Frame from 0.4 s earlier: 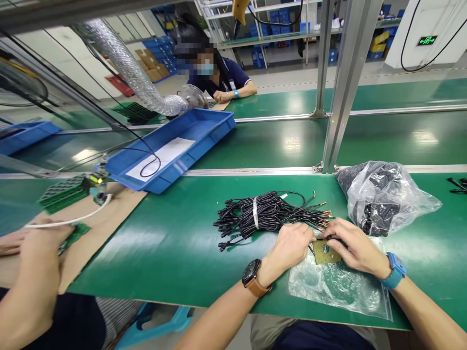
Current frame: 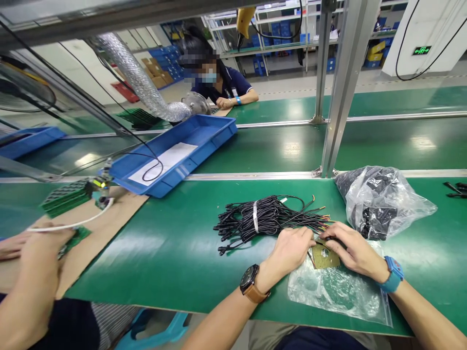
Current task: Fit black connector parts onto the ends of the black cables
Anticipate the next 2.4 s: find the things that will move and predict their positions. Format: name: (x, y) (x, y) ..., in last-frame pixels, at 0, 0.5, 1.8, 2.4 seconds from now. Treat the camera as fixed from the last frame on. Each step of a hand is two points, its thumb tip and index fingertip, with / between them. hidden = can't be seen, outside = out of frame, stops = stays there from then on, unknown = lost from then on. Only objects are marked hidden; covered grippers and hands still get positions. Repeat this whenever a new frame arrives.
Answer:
black cable with metal tip: (312, 251) (327, 246) (321, 237) (318, 240)
left hand: (314, 240)/(309, 244) (329, 247)/(330, 248) (321, 240)/(323, 245) (317, 239)/(317, 244)
right hand: (329, 243)/(323, 242) (337, 232)/(330, 227) (333, 239)/(328, 236) (328, 242)/(325, 240)

